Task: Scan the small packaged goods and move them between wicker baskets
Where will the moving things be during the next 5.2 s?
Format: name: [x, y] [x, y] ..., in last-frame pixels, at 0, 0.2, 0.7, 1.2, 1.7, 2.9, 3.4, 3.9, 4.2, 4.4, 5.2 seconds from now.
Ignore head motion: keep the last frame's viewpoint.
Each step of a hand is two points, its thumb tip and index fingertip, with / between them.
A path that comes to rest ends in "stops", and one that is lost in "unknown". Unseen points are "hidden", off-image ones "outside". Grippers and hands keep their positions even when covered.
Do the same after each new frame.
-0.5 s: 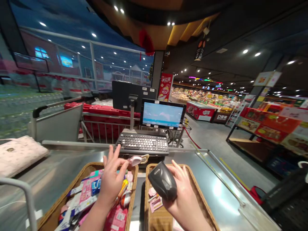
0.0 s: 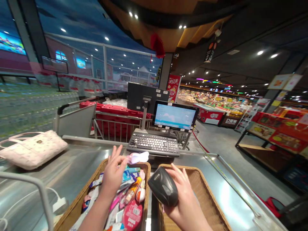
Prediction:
black barcode scanner: [163, 187] [161, 188] [154, 191] [146, 195] [147, 194] [215, 190] [216, 191] [209, 189] [200, 185] [188, 174] [163, 175]
round pink candy with cream tag: [139, 157] [136, 157] [122, 165] [100, 198] [94, 221] stops
yellow striped candy tube: hidden hidden hidden hidden hidden hidden hidden [182, 171] [172, 163] [159, 156] [141, 155]
left hand: [128, 159]/[127, 164] [125, 159]/[125, 164] [112, 167]/[112, 173] [95, 195]/[94, 202] [91, 206]/[95, 200] [184, 201]/[182, 193] [185, 189]/[182, 184] [174, 172]/[173, 176] [161, 168]/[161, 172] [150, 162]/[150, 166] [130, 163]/[131, 166]
right hand: [170, 201]/[159, 179] [168, 204]/[156, 182] [162, 206]/[150, 183] [150, 209]/[141, 191] [152, 209]/[143, 189] [219, 204]/[213, 183] [221, 205]/[214, 183] [213, 202]/[209, 181] [202, 197]/[197, 177] [191, 187]/[184, 169] [169, 190]/[158, 173]

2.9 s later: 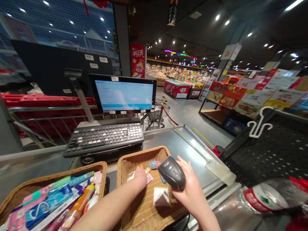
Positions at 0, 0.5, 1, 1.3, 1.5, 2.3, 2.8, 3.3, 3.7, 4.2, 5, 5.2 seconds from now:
black barcode scanner: [172, 173] [173, 173] [165, 176] [154, 177] [136, 173] [89, 198] [83, 211] [78, 217] [77, 220] [82, 219] [147, 182] [172, 174]
yellow striped candy tube: hidden hidden [139, 164] [120, 163] [97, 162] [53, 175] [43, 183] [41, 194] [41, 207] outside hidden hidden
left hand: [153, 181]/[151, 175] [152, 171]/[150, 168] [128, 169]/[129, 173] [106, 175]/[109, 177] [84, 175]/[89, 177] [37, 194]/[47, 194] [26, 202]/[37, 200] [19, 218]/[30, 216] outside/[25, 230] outside [101, 204]/[103, 199] [139, 183]/[140, 175]
right hand: [175, 186]/[170, 166] [177, 186]/[172, 166] [169, 189]/[165, 167] [156, 190]/[151, 169] [140, 189]/[131, 170] [99, 218]/[81, 198] outside/[74, 218] outside/[68, 220] outside/[70, 221] outside/[77, 215] [151, 199]/[143, 180] [174, 188]/[171, 168]

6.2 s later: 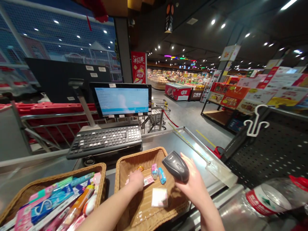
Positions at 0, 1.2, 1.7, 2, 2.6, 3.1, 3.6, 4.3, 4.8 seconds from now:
black barcode scanner: [176, 167] [106, 197] [81, 219] [76, 226] outside outside [134, 190] [188, 176] [190, 172]
long flat pink packet: [147, 182] [96, 159] [77, 167] [71, 173] [60, 205] [67, 230] hidden hidden hidden
left hand: [146, 180]/[144, 175] [54, 186]/[56, 172] [20, 201]/[25, 187] [9, 209]/[16, 193] outside/[16, 222] outside [90, 215]/[95, 197] [154, 213]/[162, 184] [154, 203]/[161, 181]
right hand: [176, 178]/[176, 161] [116, 213]/[96, 194] outside/[70, 214] outside/[64, 223] outside/[53, 229] outside [138, 206]/[132, 184] [189, 187]/[190, 168] [191, 182]/[190, 164]

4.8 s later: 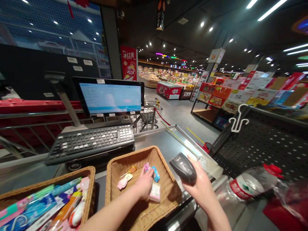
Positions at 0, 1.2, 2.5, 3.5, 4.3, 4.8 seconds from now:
black barcode scanner: [183, 169] [134, 172] [95, 170] [63, 193] [61, 200] [150, 170]
white and pink square box: [155, 192] [100, 143] [66, 144] [7, 213] outside outside
left hand: [148, 202]/[155, 180] [87, 154]/[91, 136] [58, 156]/[56, 137] outside/[2, 208] outside [123, 189]/[124, 168]
right hand: [185, 179]/[183, 162] [137, 186]/[130, 167] [97, 184]/[94, 164] [69, 211]/[57, 192] [66, 217]/[57, 195] [146, 181]/[150, 160]

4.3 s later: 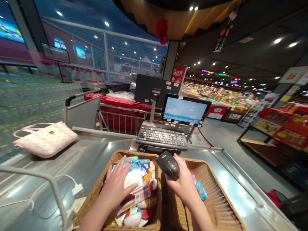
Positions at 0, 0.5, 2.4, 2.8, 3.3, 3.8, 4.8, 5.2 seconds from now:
black barcode scanner: [167, 164] [226, 176] [235, 178] [223, 173] [212, 164] [194, 167] [179, 169] [173, 170]
pink and blue candy bottle: [194, 180] [194, 180] [202, 181] [201, 160] [187, 143] [173, 138] [156, 140] [152, 142]
left hand: [134, 182]/[132, 165] [189, 181]/[191, 165] [196, 183]/[199, 178] [192, 161]/[194, 158] [178, 145]/[180, 141] [165, 141]/[168, 137] [150, 143]/[152, 139] [145, 145]/[148, 141]
right hand: [170, 176]/[166, 160] [222, 183]/[224, 168] [235, 187]/[233, 170] [224, 183]/[224, 165] [214, 175]/[210, 157] [200, 182]/[191, 161] [186, 185]/[174, 166] [179, 185]/[168, 167]

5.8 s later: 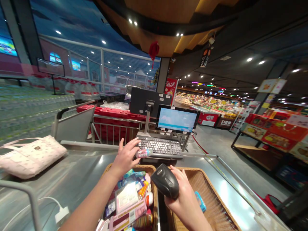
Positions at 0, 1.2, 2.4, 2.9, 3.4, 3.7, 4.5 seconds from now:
black barcode scanner: [165, 182] [187, 183] [240, 192] [239, 191] [233, 190] [225, 188] [193, 172]
pink and blue candy bottle: [145, 153] [149, 171] [147, 170] [147, 170] [147, 170] [147, 170] hidden
small blue candy pack: [200, 201] [200, 201] [200, 201] [203, 196] [205, 191] [196, 178] [165, 159]
left hand: [138, 157]/[140, 153] [149, 168]/[151, 163] [199, 203]/[201, 190] unknown
right hand: [171, 196]/[161, 179] [192, 197]/[185, 177] [243, 203]/[238, 184] [242, 203]/[239, 183] [236, 201]/[231, 182] [229, 201]/[224, 180] [199, 185]/[192, 169]

